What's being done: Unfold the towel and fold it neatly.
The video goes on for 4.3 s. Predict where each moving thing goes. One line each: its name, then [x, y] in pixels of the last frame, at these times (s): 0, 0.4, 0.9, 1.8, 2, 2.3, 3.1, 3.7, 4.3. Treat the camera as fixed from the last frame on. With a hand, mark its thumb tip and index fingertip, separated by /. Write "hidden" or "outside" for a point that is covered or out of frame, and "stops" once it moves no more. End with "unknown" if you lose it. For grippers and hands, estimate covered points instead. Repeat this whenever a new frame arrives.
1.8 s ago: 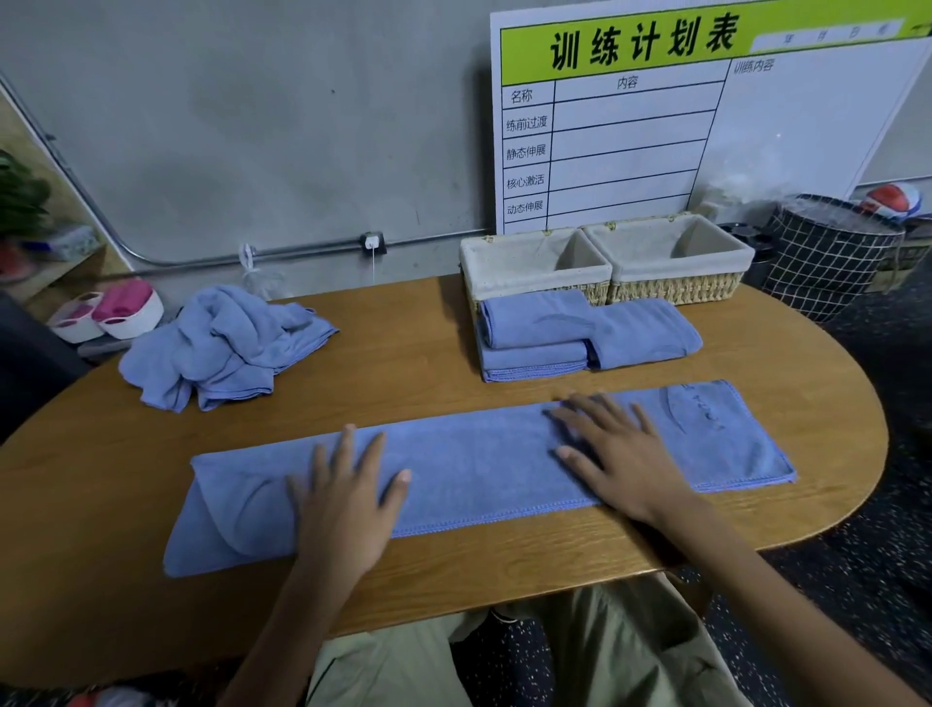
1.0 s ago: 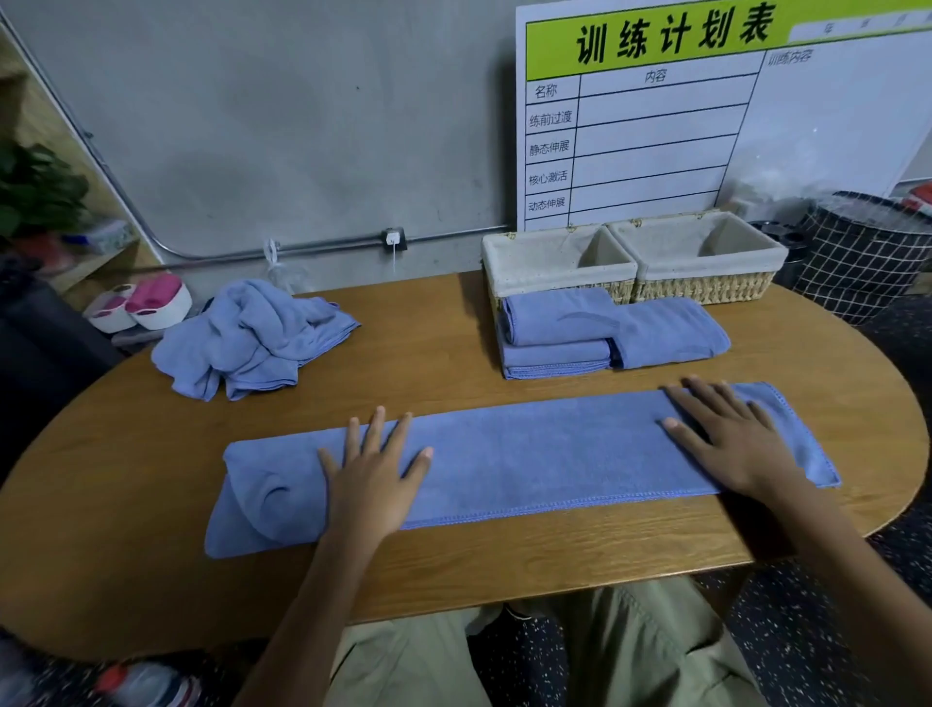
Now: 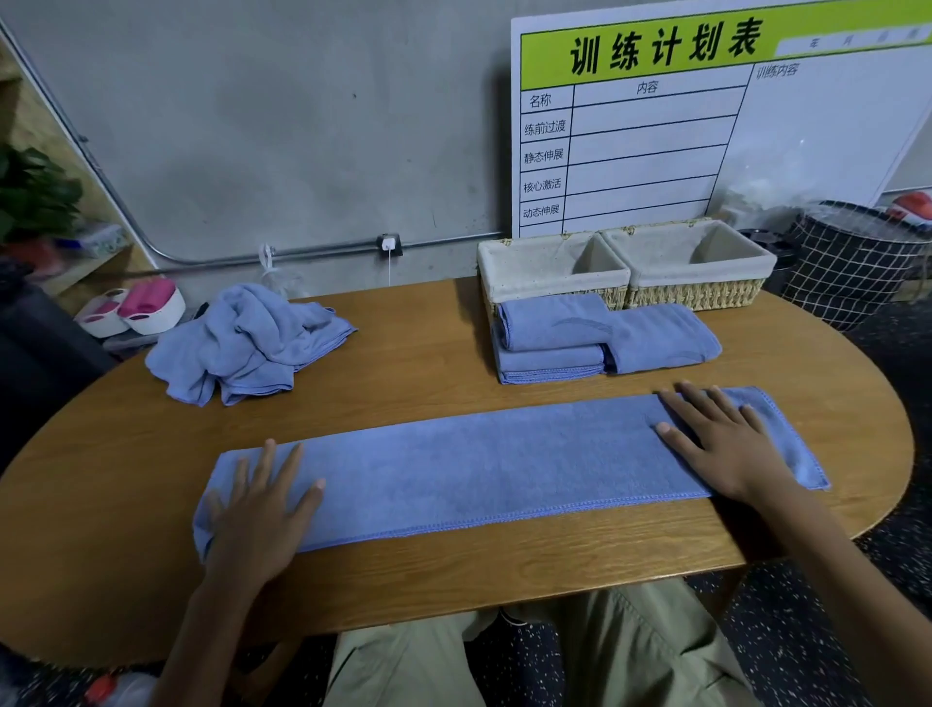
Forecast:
blue towel: [507, 465] [507, 466] [508, 464] [486, 474] [493, 469] stops
left hand: [320, 483]/[296, 442] [311, 487]/[286, 445] [378, 471]/[362, 429] [792, 491]/[761, 460] [800, 480]/[782, 447] [798, 462]/[776, 453] [797, 435]/[776, 433] [830, 466]/[809, 451] [796, 429]/[791, 425]
right hand: [668, 424]/[664, 387] [668, 424]/[664, 387] [668, 421]/[666, 386] [731, 395]/[742, 394] [739, 381]/[745, 387] [744, 378]/[743, 376] [749, 370]/[738, 375] stops

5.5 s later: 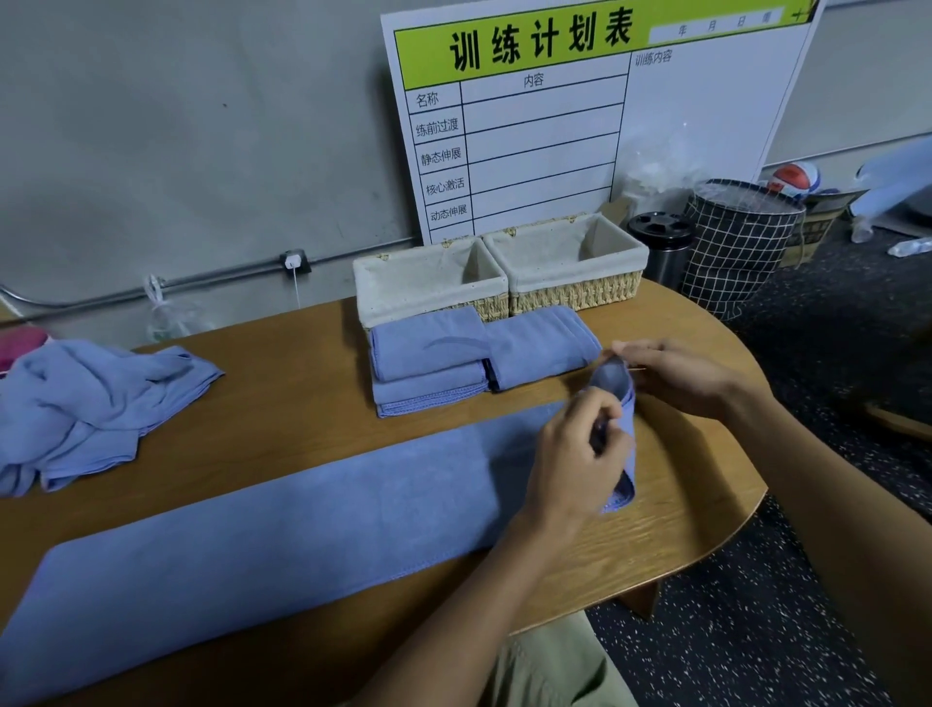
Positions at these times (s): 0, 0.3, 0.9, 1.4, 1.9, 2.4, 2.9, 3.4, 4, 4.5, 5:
blue towel: [371, 520] [356, 523] [282, 531] [207, 556] [150, 585] [174, 588] [235, 561] [273, 539] [338, 514] [310, 510] [286, 508]
left hand: [608, 423]/[613, 422] [479, 428]/[478, 425] [192, 522]/[220, 522] [82, 536]/[69, 532] outside outside [25, 654]/[10, 650] [122, 528]/[78, 515] [162, 542]/[177, 491] [275, 494]/[283, 444] [450, 574]/[404, 559]
right hand: [605, 347]/[595, 365] [549, 356]/[535, 347] [266, 375]/[264, 386] [170, 413]/[169, 420] [16, 499]/[24, 508] [80, 511]/[88, 509] [350, 423]/[358, 421] [355, 450]/[369, 443] [428, 434]/[429, 417] [428, 450]/[420, 429] [429, 452]/[442, 455]

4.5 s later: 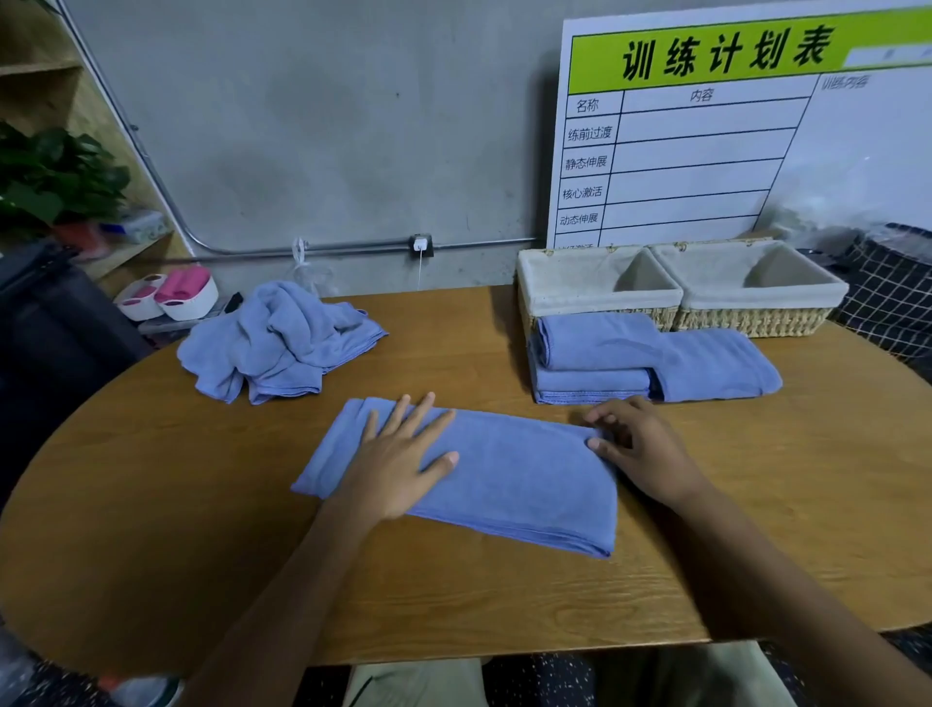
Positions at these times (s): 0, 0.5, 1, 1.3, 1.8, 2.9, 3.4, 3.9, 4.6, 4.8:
blue towel: [473, 474] [461, 466] [463, 465] [462, 465] [447, 453] [429, 449] [424, 452] [457, 450] [450, 442] [449, 440]
left hand: [455, 451]/[451, 409] [625, 567]/[579, 541] [600, 548]/[573, 550] [574, 534]/[550, 547] [498, 474]/[483, 502] [443, 470]/[432, 457] [446, 504]/[453, 486] [475, 534]/[444, 512] [437, 476]/[431, 478] [429, 462]/[415, 431]
right hand: [588, 445]/[586, 423] [593, 447]/[607, 453] [597, 448]/[594, 440] [610, 451]/[594, 431] [549, 398]/[538, 378] [481, 376]/[477, 373] [463, 406]/[466, 401] [522, 453]/[521, 441] [498, 514]/[485, 454] [489, 474]/[488, 459]

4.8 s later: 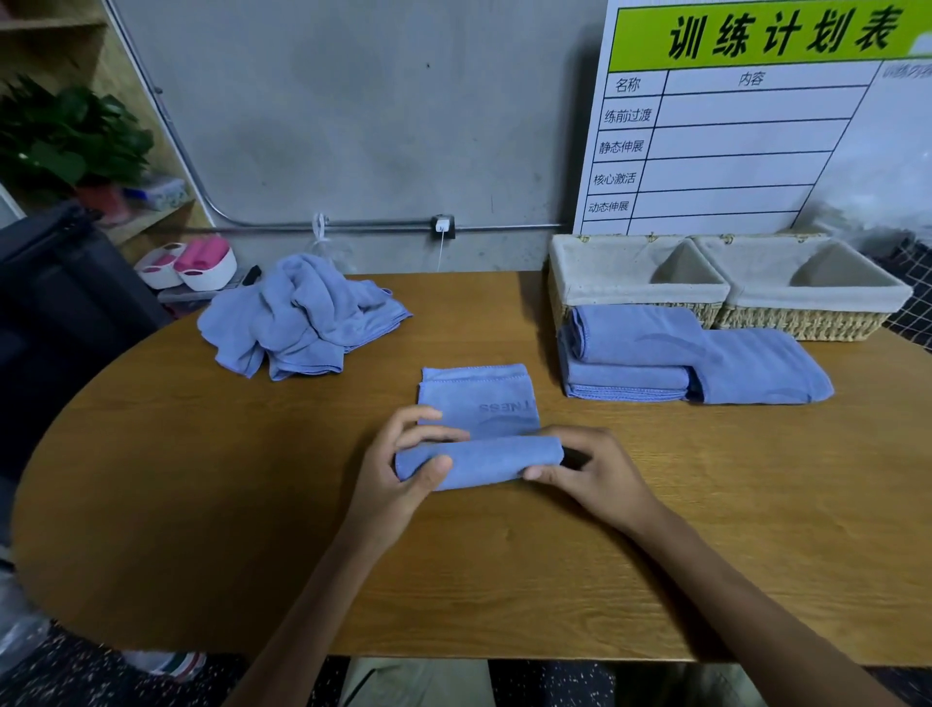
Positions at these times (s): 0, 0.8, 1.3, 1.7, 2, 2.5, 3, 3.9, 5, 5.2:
blue towel: [479, 430] [479, 402] [476, 405] [471, 405] [480, 407] [498, 396] [579, 348] [728, 352] [771, 351] [771, 351]
blue towel: [306, 305] [306, 305] [306, 305] [306, 305] [306, 305] [306, 305] [306, 305] [306, 305] [316, 306] [350, 338]
left hand: [461, 453]/[444, 418] [437, 359]/[421, 340] [438, 346]/[436, 334] [450, 388]/[440, 363] [463, 398]/[443, 355] [490, 399]/[462, 334] [583, 349]/[543, 277] [779, 370]/[772, 330] [301, 301]/[292, 321] [358, 313]/[355, 326]
right hand: [520, 469]/[518, 452] [516, 346]/[534, 381] [513, 365]/[511, 351] [493, 389]/[500, 363] [499, 402]/[507, 368] [519, 392]/[540, 349] [638, 316]/[662, 279] [788, 330]/[808, 308] [431, 379]/[425, 365] [414, 330]/[410, 312]

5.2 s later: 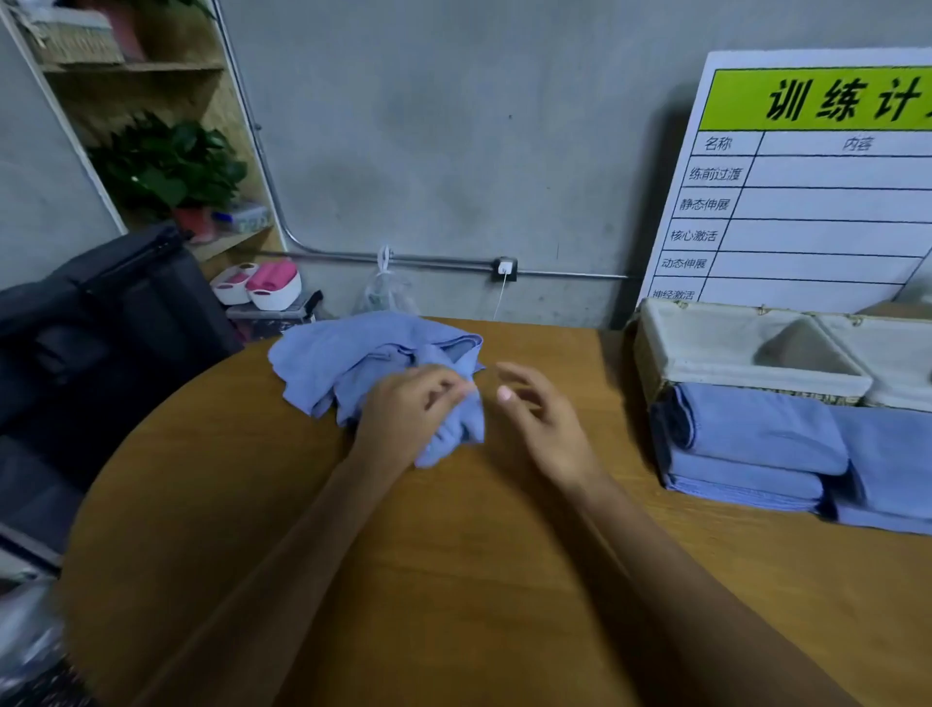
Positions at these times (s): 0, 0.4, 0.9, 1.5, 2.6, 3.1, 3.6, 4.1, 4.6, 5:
blue towel: [425, 394] [476, 450] [580, 519] [608, 443] [591, 465] [593, 459] [572, 523] [570, 615] [605, 635] [618, 643]
left hand: [442, 371]/[436, 384] [496, 499]/[480, 514] [550, 469]/[556, 439] [580, 426]/[539, 431] [425, 365]/[402, 367] [391, 319]/[405, 330] [423, 353]/[441, 346] [510, 543]/[491, 506] [507, 524]/[479, 488] [489, 521]/[466, 462]
right hand: [499, 396]/[495, 374] [516, 444]/[510, 441] [617, 486]/[609, 472] [683, 401]/[679, 406] [867, 375]/[855, 380] outside/[926, 383] [755, 390]/[743, 360] [753, 576]/[738, 546] [795, 588]/[792, 547] [815, 596]/[813, 549]

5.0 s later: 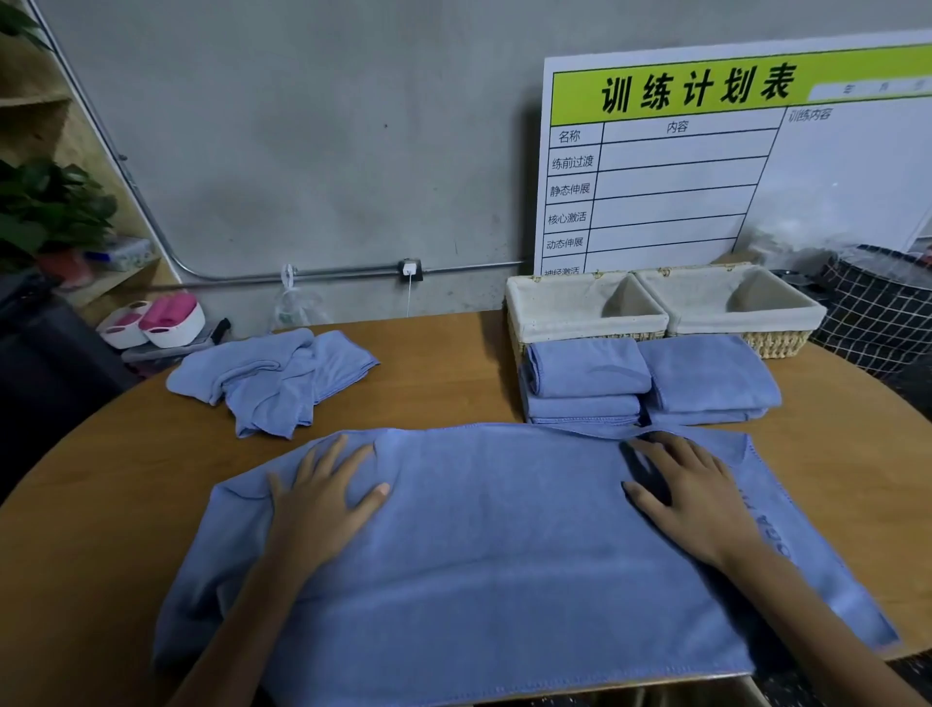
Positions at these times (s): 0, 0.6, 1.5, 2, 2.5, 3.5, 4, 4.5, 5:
blue towel: [507, 561] [512, 570] [516, 569] [527, 562] [501, 557] [499, 567] [494, 562] [496, 560] [499, 555]
left hand: [379, 484]/[363, 443] [362, 487]/[346, 481] [303, 489]/[293, 461] [287, 476]/[287, 453] [216, 528]/[232, 496] [383, 513]/[368, 478] [400, 440]/[395, 431] [417, 442]/[414, 443] [417, 417]/[412, 421]
right hand: [629, 482]/[636, 451] [669, 464]/[682, 462] [674, 458]/[680, 442] [529, 486]/[519, 455] [534, 480]/[524, 449] [662, 474]/[648, 450] [613, 446]/[604, 436] [547, 438]/[545, 418] [530, 447]/[537, 432]

